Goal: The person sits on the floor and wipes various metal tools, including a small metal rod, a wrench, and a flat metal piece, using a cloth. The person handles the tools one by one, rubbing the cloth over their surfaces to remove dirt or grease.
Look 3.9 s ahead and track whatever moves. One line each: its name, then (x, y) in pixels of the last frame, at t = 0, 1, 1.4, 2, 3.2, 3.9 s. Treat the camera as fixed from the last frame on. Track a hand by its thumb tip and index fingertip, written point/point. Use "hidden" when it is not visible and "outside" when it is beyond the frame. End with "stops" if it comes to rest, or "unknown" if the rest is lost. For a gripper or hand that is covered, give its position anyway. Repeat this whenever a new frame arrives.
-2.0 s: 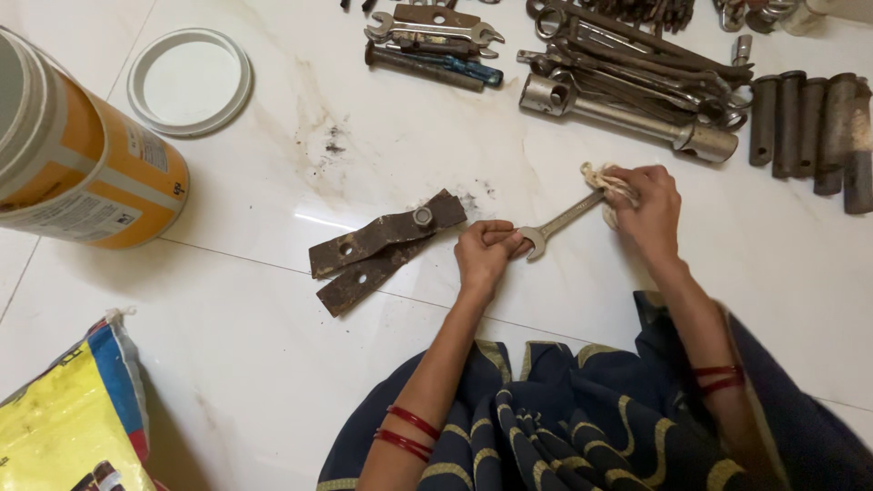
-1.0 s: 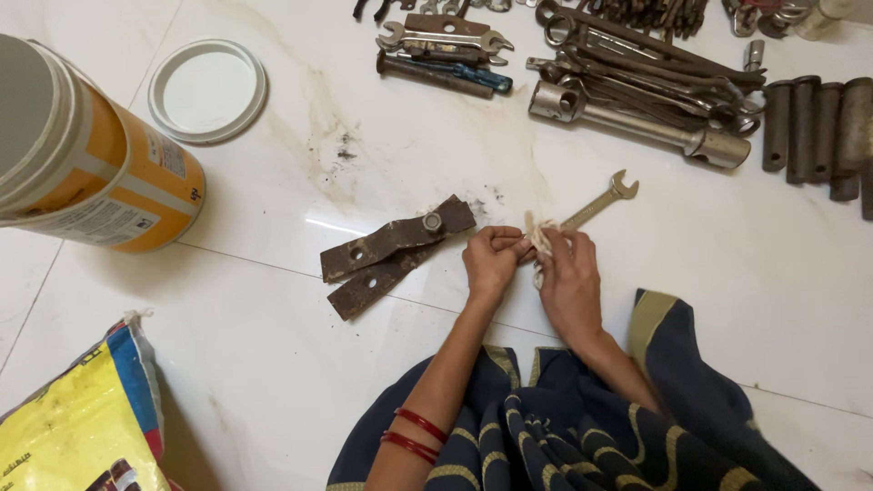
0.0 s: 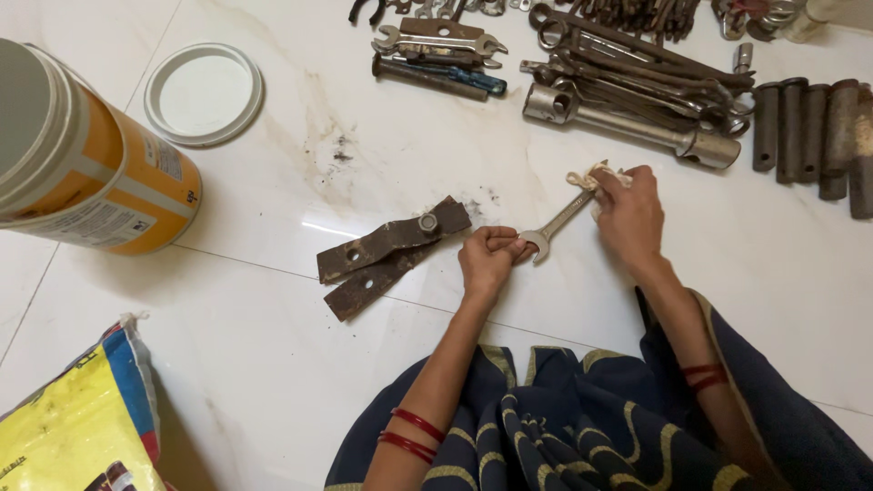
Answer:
silver double open-ended wrench: (569, 213) (572, 208) (567, 217) (572, 212) (565, 219) (580, 242)
off-white cloth rag: (600, 180) (540, 227) (587, 193) (623, 173) (584, 201) (641, 192)
right hand: (602, 193)/(596, 177) (556, 254)/(538, 219) (598, 206)/(584, 181) (631, 174)/(627, 150) (589, 225)/(574, 203) (610, 195)/(624, 201)

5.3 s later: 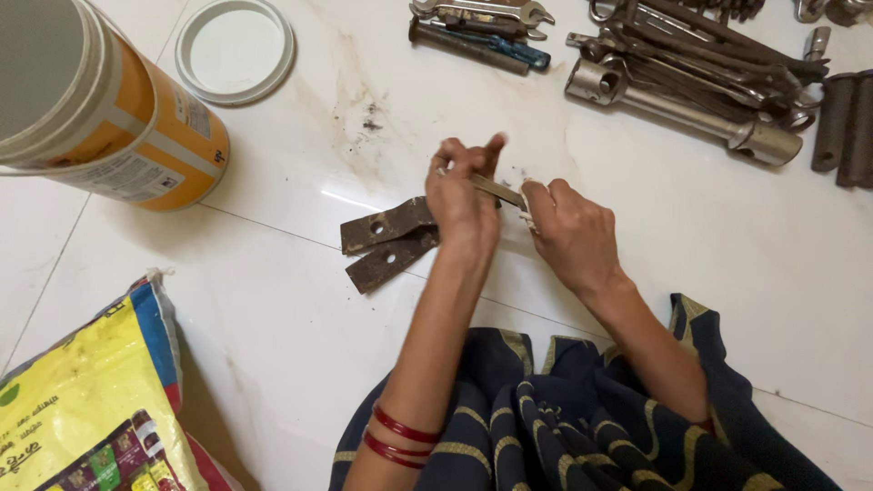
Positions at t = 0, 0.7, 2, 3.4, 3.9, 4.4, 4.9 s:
silver double open-ended wrench: (502, 192) (465, 192) (534, 192) (553, 155) (525, 184) (622, 197) (613, 183)
off-white cloth rag: (528, 213) (566, 181) (583, 185) (586, 150) (575, 141) (596, 139) (565, 142)
left hand: (465, 142)/(460, 140) (329, 137)/(384, 162) (448, 133)/(483, 175) (550, 135)/(532, 171) (423, 112)/(439, 166) (536, 144)/(553, 206) (524, 155)/(556, 213)
right hand: (537, 207)/(527, 188) (543, 190)/(555, 165) (569, 157)/(574, 185) (556, 165)/(559, 177) (541, 150)/(557, 171) (590, 118)/(594, 146) (558, 125)/(570, 153)

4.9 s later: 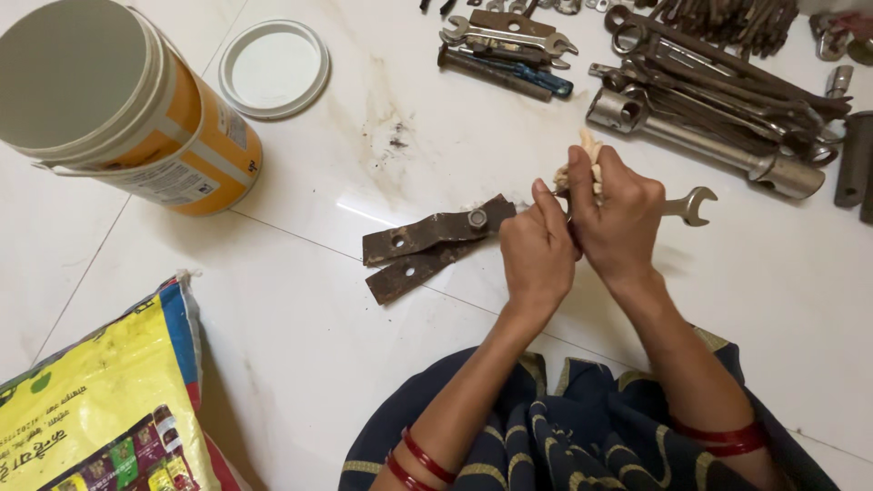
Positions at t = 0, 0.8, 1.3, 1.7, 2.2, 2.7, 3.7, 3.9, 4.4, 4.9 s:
silver double open-ended wrench: (630, 209) (599, 204) (582, 175) (635, 164) (572, 217) (564, 190) (589, 218) (593, 200) (659, 209) (575, 215)
off-white cloth rag: (584, 169) (637, 237) (683, 216) (620, 215) (596, 194) (667, 163) (653, 185) (682, 225) (656, 218) (601, 190)
left hand: (544, 180)/(574, 235) (507, 157)/(531, 220) (486, 156)/(524, 200) (576, 240)/(569, 248) (534, 188)/(541, 191) (494, 170)/(508, 170) (524, 190)/(537, 189) (517, 184)/(534, 180) (546, 239)/(580, 210) (513, 172)/(505, 208)
right hand: (577, 152)/(588, 179) (656, 155)/(643, 202) (707, 193)/(689, 185) (653, 154)/(621, 169) (592, 177)/(585, 204) (665, 176)/(634, 172) (655, 178)/(647, 197) (719, 179)/(696, 179) (708, 151)/(650, 182) (581, 184)/(590, 202)

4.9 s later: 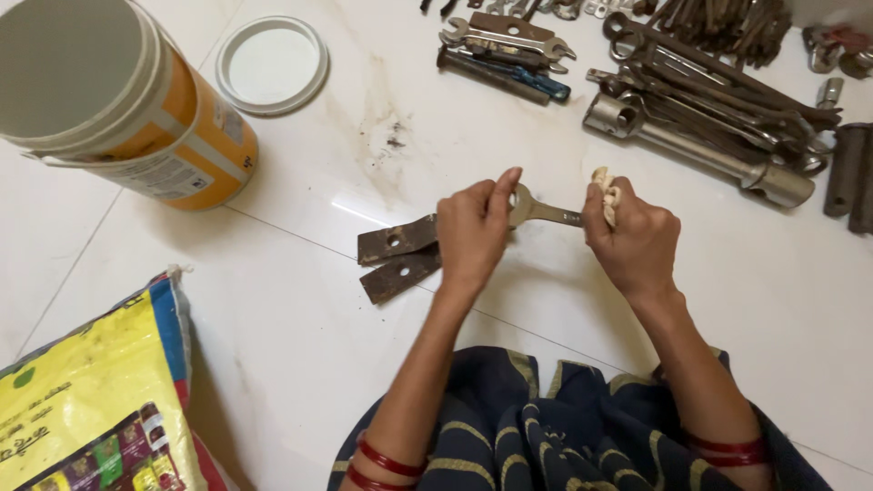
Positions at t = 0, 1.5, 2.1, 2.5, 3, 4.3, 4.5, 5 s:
silver double open-ended wrench: (580, 218) (545, 162) (568, 187) (607, 244) (601, 250) (605, 246) (617, 238) (604, 243)
off-white cloth rag: (606, 194) (620, 203) (628, 244) (678, 235) hidden hidden hidden hidden
left hand: (518, 173)/(510, 210) (500, 184)/(514, 188) (522, 201)/(537, 212) (563, 251)/(577, 262) (559, 259)/(571, 265) stops
right hand: (586, 187)/(594, 206) (594, 222)/(606, 206) (604, 251)/(643, 220) (664, 240)/(673, 223) (632, 231)/(621, 216) (622, 233)/(619, 223) (585, 266)/(574, 252) (608, 257)/(602, 240)

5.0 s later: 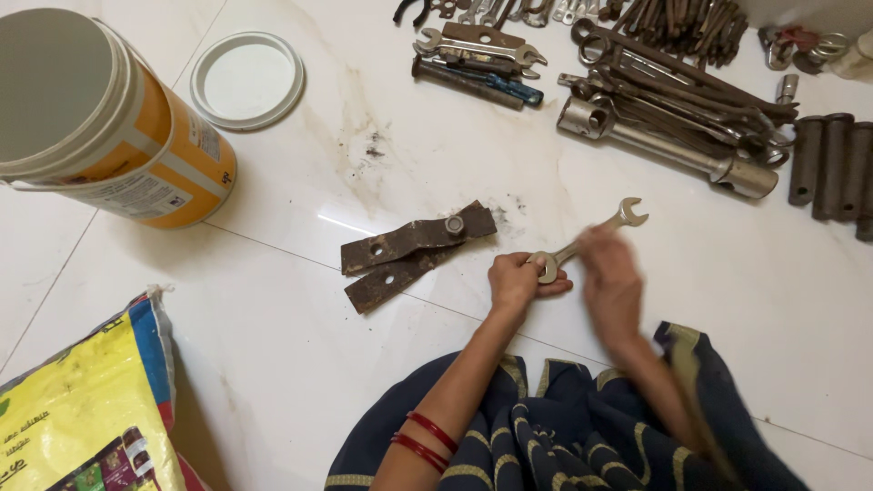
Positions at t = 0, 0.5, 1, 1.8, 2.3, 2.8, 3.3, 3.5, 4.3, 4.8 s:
silver double open-ended wrench: (584, 241) (594, 236) (598, 244) (537, 188) (503, 33) (506, 24) (492, 7) (490, 15) stops
rusty flat metal blades bolted together: (417, 250) (417, 250) (417, 250) (417, 250) (417, 250) (417, 250) (417, 250) (417, 250) (477, 226) (540, 212)
left hand: (540, 257)/(549, 264) (560, 278)/(558, 249) (545, 273)/(551, 258) (481, 160)/(484, 145) (445, 80)/(440, 74) (435, 87)/(434, 88) (445, 107)/(441, 108) (454, 189)/(433, 167) (435, 236)/(440, 222) (496, 249)/(496, 201)
right hand: (588, 255)/(582, 239) (634, 215)/(631, 207) (560, 270)/(558, 255) (572, 203)/(577, 193) (534, 59)/(544, 46) (529, 48)/(536, 29) (520, 59)/(519, 31) (492, 137)/(491, 117) (525, 248)/(517, 205) (616, 241)/(629, 186)

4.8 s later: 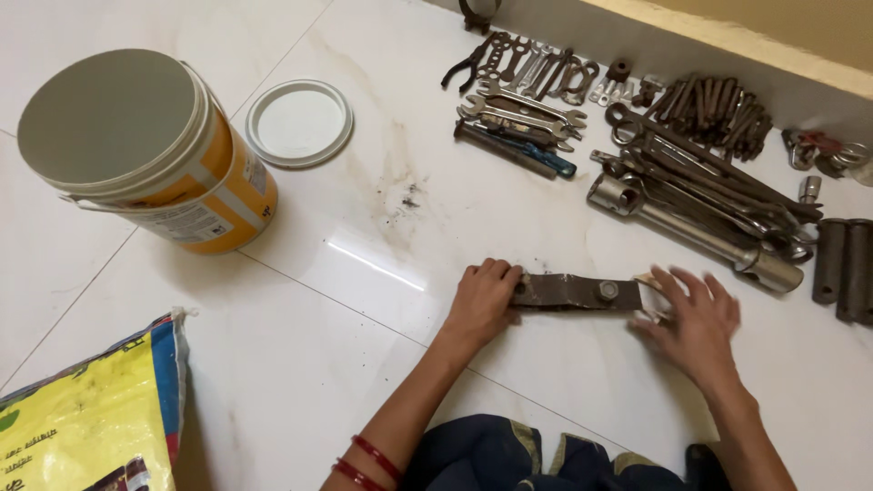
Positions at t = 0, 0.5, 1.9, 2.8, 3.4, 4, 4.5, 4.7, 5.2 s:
off-white cloth rag: (657, 307) (700, 258) (641, 270) (612, 248) (562, 280) (505, 285) (619, 315) (625, 310) (619, 306)
rusty flat metal blades bolted together: (562, 292) (558, 292) (556, 298) (541, 298) (529, 295) (547, 288) (546, 290) (557, 295) (542, 287)
left hand: (516, 322)/(520, 275) (522, 322)/(512, 270) (512, 314)/(507, 279) (511, 319)/(490, 273) (504, 314)/(472, 278) (495, 308)/(475, 273) (513, 311)/(487, 288) (530, 316)/(495, 329) (505, 288)/(509, 336)
right hand: (633, 327)/(649, 276) (696, 271)/(714, 237) (668, 232)/(638, 252) (599, 248)/(619, 234) (585, 305)/(570, 279) (523, 317)/(499, 297) (645, 352)/(628, 320) (646, 351)/(627, 316) (620, 298)/(631, 292)

